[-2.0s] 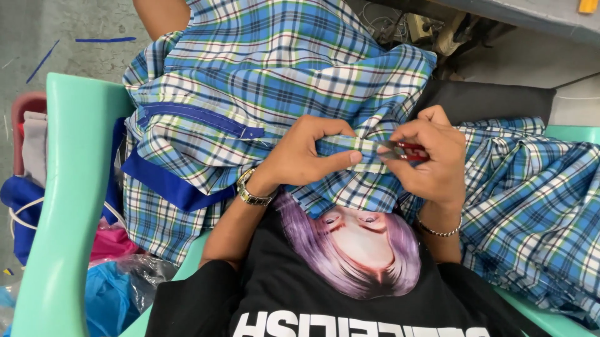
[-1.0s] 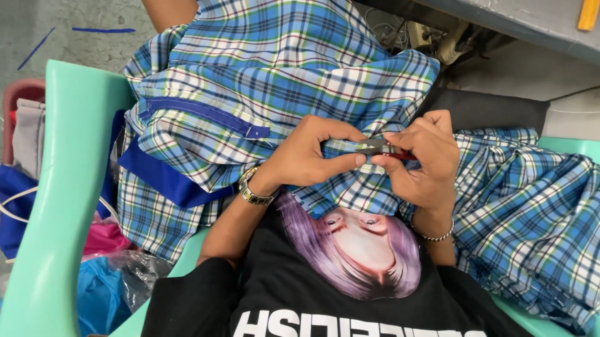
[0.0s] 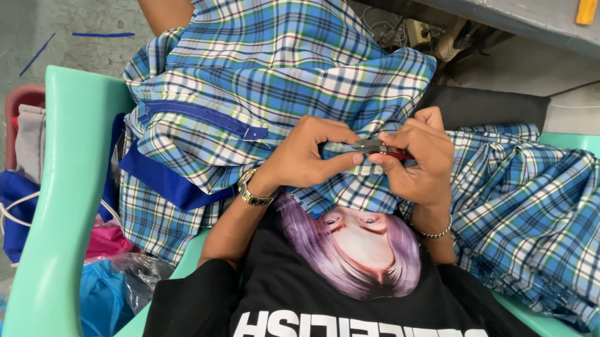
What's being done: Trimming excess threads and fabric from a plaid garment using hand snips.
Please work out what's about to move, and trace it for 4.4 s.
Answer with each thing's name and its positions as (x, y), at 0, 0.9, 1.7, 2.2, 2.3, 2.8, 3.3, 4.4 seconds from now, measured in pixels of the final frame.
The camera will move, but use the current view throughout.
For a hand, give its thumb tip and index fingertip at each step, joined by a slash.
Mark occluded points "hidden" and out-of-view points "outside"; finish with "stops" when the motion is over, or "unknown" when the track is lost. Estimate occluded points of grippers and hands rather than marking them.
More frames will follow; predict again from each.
red-handled thread snips: (384, 149) (394, 148) (391, 153) (416, 153) (418, 152) (392, 153) (391, 156) (387, 159)
left hand: (364, 152)/(372, 154) (359, 152)/(373, 142) (350, 155)/(369, 145) (349, 154)/(363, 148) (349, 153)/(361, 148) (372, 157)/(381, 152) (371, 157)/(381, 154) (359, 155)/(373, 155)
right hand: (370, 153)/(383, 142) (381, 157)/(394, 136) (378, 158)/(389, 140) (403, 162)/(400, 144) (420, 168)/(394, 146) (385, 163)/(393, 136) (381, 160)/(387, 144) (377, 173)/(388, 145)

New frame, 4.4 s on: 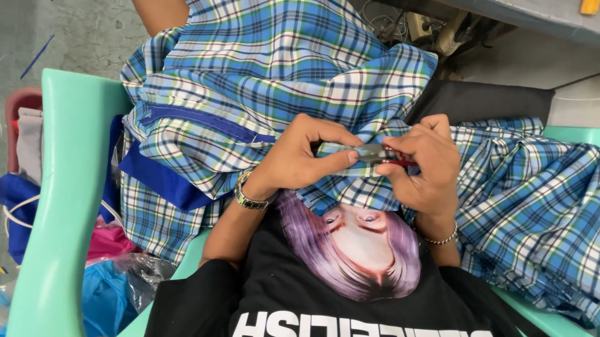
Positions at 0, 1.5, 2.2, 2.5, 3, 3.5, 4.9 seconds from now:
right hand: (374, 170)/(386, 142) (372, 156)/(382, 141) (372, 155)/(383, 140) (372, 157)/(382, 139) (367, 158)/(380, 138) (372, 156)/(381, 142) (364, 159)/(379, 146)

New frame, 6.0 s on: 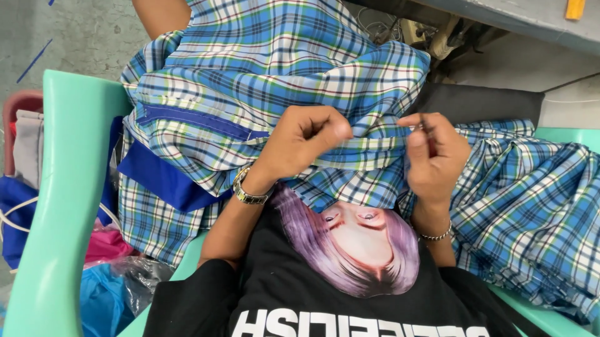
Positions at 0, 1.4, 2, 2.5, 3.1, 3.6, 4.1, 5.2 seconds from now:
red-handled thread snips: (426, 133) (497, 143) (525, 151) (525, 139) (386, 129) (415, 136) (404, 141) (395, 164)
blue plaid garment with blue zipper: (281, 95) (292, 102) (302, 105) (300, 104) (328, 94) (316, 97) (297, 96) (320, 87)
left hand: (351, 124)/(352, 143) (361, 165)/(346, 162) (323, 159)/(323, 152) (332, 165)/(333, 152) (354, 126)/(353, 122) (339, 136)/(338, 138) (352, 149)/(358, 145) (359, 175)/(375, 168)
right hand: (417, 135)/(402, 125) (481, 123)/(478, 141) (494, 138)/(507, 146) (499, 129)/(498, 133) (372, 134)/(381, 125) (393, 135)/(404, 133) (391, 159)/(388, 129) (369, 172)/(382, 164)

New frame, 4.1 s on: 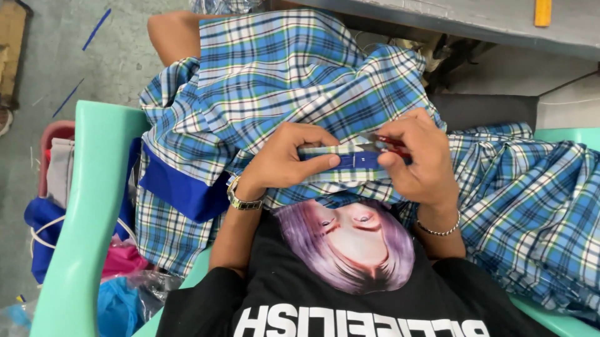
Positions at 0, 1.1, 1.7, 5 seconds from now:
red-handled thread snips: (391, 146) (384, 168) (441, 113) (417, 130)
blue plaid garment with blue zipper: (291, 110) (310, 102) (310, 85) (334, 93)
left hand: (342, 155)/(347, 151) (349, 178)/(363, 171) (350, 125)/(335, 120) (336, 133)/(307, 154)
right hand: (378, 162)/(377, 136) (361, 176)/(373, 169) (405, 111)/(425, 111) (402, 134)/(392, 103)

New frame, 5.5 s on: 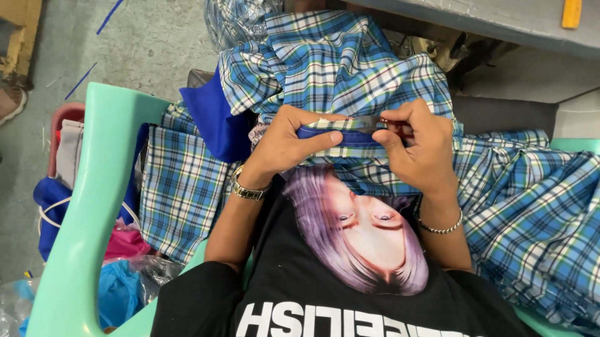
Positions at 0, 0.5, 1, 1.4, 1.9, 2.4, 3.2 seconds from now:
red-handled thread snips: (382, 125) (369, 127) (373, 123) (365, 130) (370, 125) (375, 124) (375, 127)
left hand: (334, 137)/(322, 142) (336, 144)/(340, 136) (337, 142)/(348, 126) (339, 140)/(348, 133) (345, 138)/(342, 150) (344, 134)/(345, 140) (345, 139)/(352, 131)
right hand: (374, 132)/(388, 120) (358, 131)/(370, 118) (361, 127)/(372, 115) (356, 133)/(368, 119) (359, 129)/(371, 115) (366, 124)/(376, 115) (369, 124)/(379, 118)

